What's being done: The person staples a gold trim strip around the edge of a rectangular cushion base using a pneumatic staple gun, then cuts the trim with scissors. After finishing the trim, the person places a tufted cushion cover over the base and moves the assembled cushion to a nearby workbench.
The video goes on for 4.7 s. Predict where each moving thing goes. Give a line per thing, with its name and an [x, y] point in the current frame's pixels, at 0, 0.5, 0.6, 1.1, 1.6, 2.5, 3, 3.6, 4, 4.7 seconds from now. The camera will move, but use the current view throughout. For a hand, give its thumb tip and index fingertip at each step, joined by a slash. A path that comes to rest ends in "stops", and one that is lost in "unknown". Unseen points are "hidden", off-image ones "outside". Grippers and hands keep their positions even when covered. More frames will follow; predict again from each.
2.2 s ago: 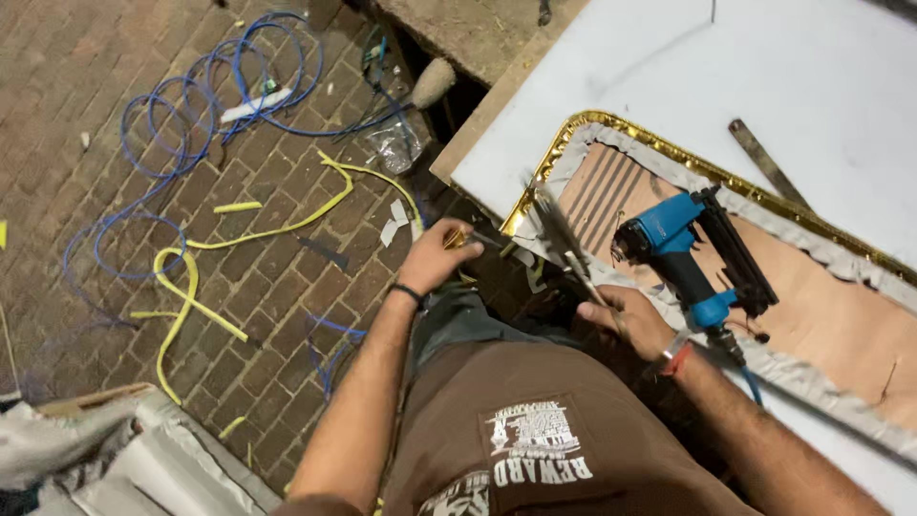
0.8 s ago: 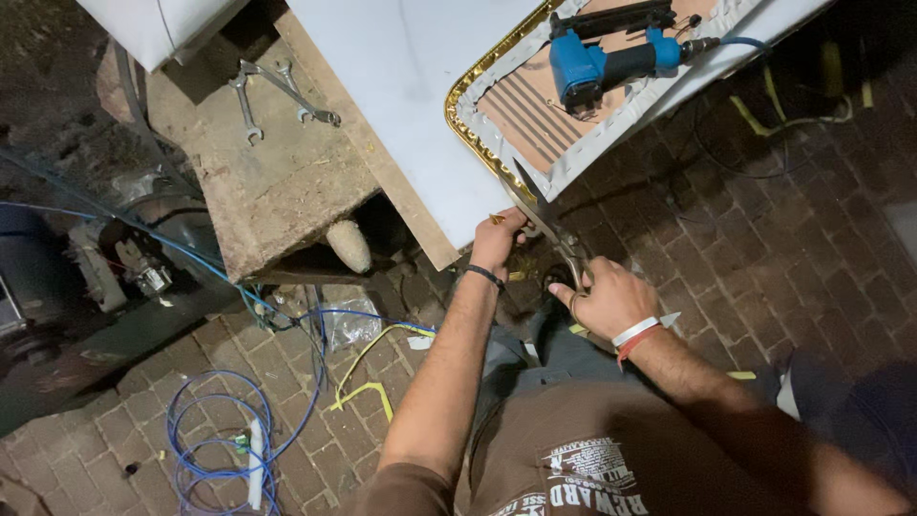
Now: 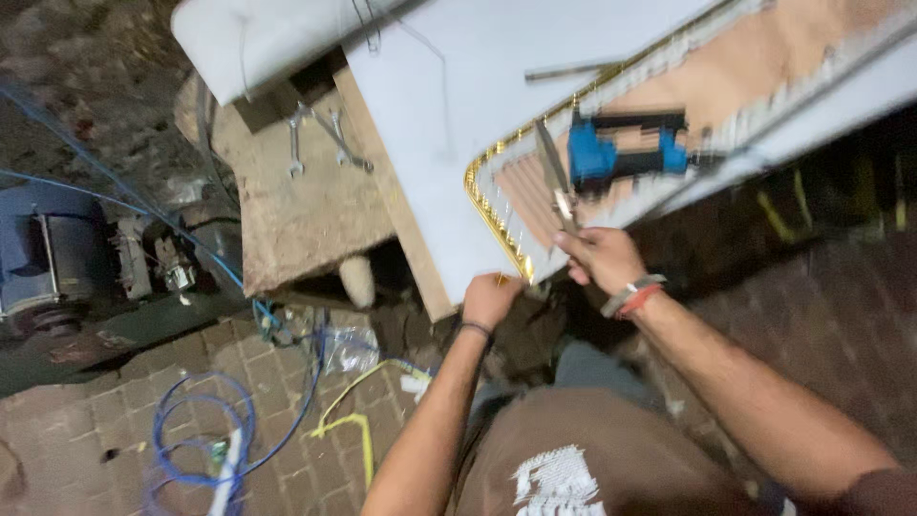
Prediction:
large metal scissors: [560, 193] [483, 54] [473, 66] stops
blue pneumatic staple gun: [623, 149] [623, 149] [623, 149] [573, 136] [504, 216] [516, 204] [518, 216] [595, 130] [703, 64] [745, 67]
short gold trim offcut: [502, 281] [487, 272] [486, 274] [495, 275] [504, 272] [502, 274] [502, 277] [457, 273] outside outside
left hand: [524, 280]/[514, 281] [502, 267]/[503, 281] [501, 267]/[503, 275] [505, 259]/[522, 272] [511, 266]/[506, 257] [506, 266]/[509, 259] [506, 272]/[506, 267] [470, 257]/[470, 267] outside [605, 114]/[583, 107]
right hand: [557, 231]/[567, 253] [464, 70]/[464, 64] [495, 108]/[494, 100] [599, 160]/[581, 107] [534, 217]/[545, 203] [540, 210]/[549, 196] [542, 221]/[539, 206] [596, 169]/[587, 139] [665, 135]/[646, 86] [684, 169]/[664, 122]

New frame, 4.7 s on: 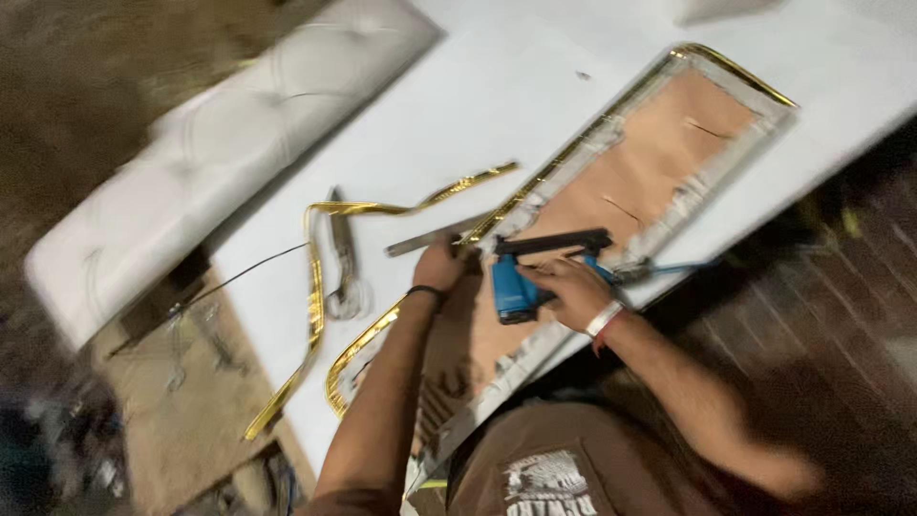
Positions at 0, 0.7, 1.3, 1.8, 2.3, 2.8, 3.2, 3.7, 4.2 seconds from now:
blue pneumatic staple gun: [537, 275] [779, 24] stops
tufted cushion panel with gold edging: [559, 236] [539, 244] [493, 258] [512, 223] [509, 116] [546, 93] [494, 286] [511, 294] [500, 314]
left hand: [473, 248]/[456, 236] [539, 203]/[497, 202] [553, 319]/[537, 308] [520, 279]/[498, 312] [538, 156]/[486, 191] [491, 95]/[444, 96] [498, 244]/[474, 226] [524, 213]/[514, 208] [513, 220]/[506, 221]
right hand: [550, 306]/[517, 268] [774, 80]/[775, 33] [672, 94]/[664, 87] [537, 165]/[544, 143] [649, 59]/[659, 68] [647, 45]/[608, 71] [615, 273]/[600, 266] [533, 219]/[517, 198] [614, 144]/[616, 132]

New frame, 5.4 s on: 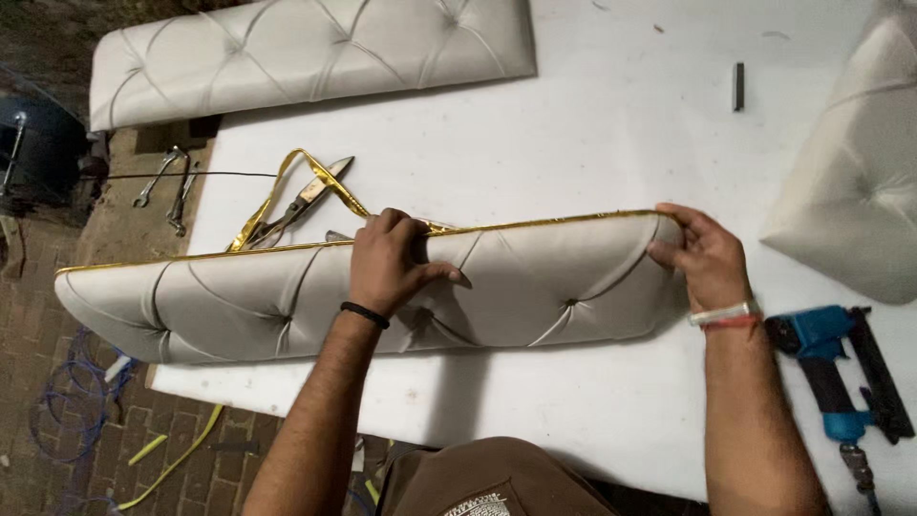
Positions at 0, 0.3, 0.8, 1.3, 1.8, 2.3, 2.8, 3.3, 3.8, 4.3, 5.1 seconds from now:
tufted cushion panel with gold edging: [372, 294] [386, 292] [397, 259] [361, 297] [339, 289] [361, 296] [409, 286] [390, 292] [225, 286] [44, 468] outside
left hand: [459, 275]/[422, 235] [457, 256]/[423, 221] [371, 244]/[343, 206] [263, 261]/[241, 223] [144, 265]/[150, 268] [142, 281]/[160, 284] [195, 283]/[196, 305] [138, 362]/[157, 380] outside outside outside
right hand: [652, 248]/[662, 214] [657, 224]/[673, 193] [494, 213]/[506, 186] [324, 264]/[349, 211] [331, 262]/[356, 214] [363, 321]/[372, 279] [478, 351]/[501, 337] [464, 299]/[470, 293] [288, 308]/[290, 275] [23, 511]/[55, 483] outside

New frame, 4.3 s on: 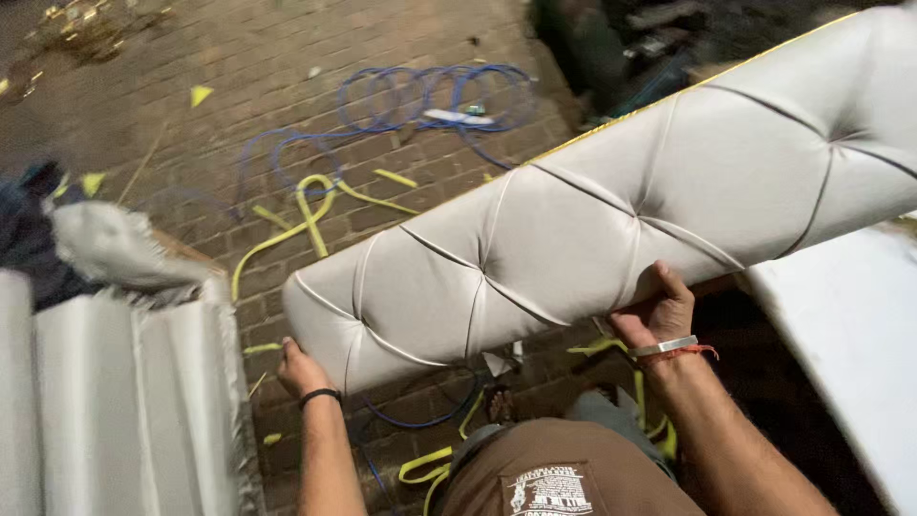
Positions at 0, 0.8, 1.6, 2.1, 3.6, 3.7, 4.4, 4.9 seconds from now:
tufted cushion panel with gold edging: [602, 222] [358, 82] outside outside outside outside outside outside
left hand: [286, 336]/[297, 338] [338, 146]/[355, 164] outside outside outside outside outside outside
right hand: [655, 261]/[631, 251] [424, 81]/[417, 91] outside outside outside outside outside outside

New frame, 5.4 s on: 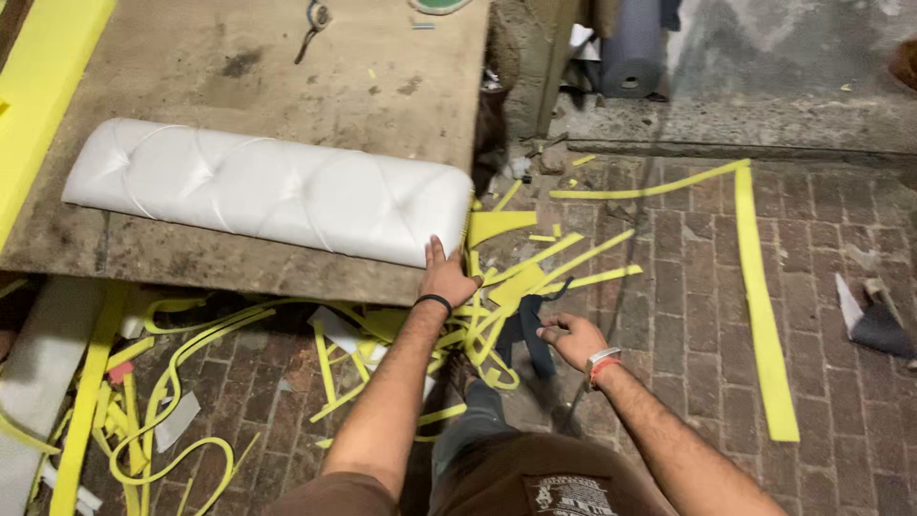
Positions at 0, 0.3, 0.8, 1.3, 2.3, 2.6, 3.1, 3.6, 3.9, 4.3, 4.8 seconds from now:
left hand: [481, 281]/[454, 247] [593, 396]/[586, 368] outside outside outside outside outside outside outside outside outside
right hand: [541, 332]/[545, 324] [628, 396]/[626, 386] outside outside outside outside outside outside outside outside outside

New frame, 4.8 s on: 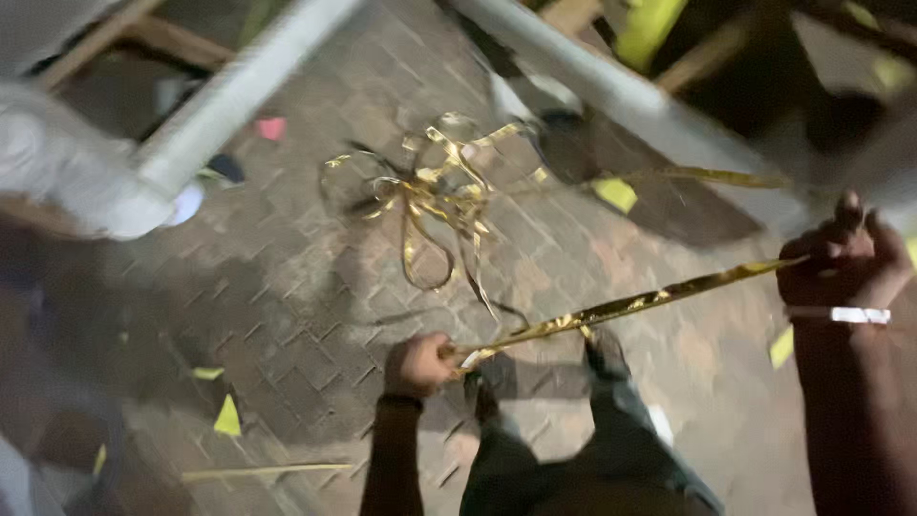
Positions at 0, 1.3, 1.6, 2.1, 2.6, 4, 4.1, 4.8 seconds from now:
long tangled gold trim strip: [466, 244] [402, 386] [378, 368] [327, 337] [305, 395] [330, 414] [342, 442] [343, 446]
left hand: [459, 354]/[447, 351] outside outside outside outside outside [228, 509]/[233, 487] [212, 480]/[218, 457]
right hand: [871, 229]/[844, 220] outside outside outside outside outside outside outside

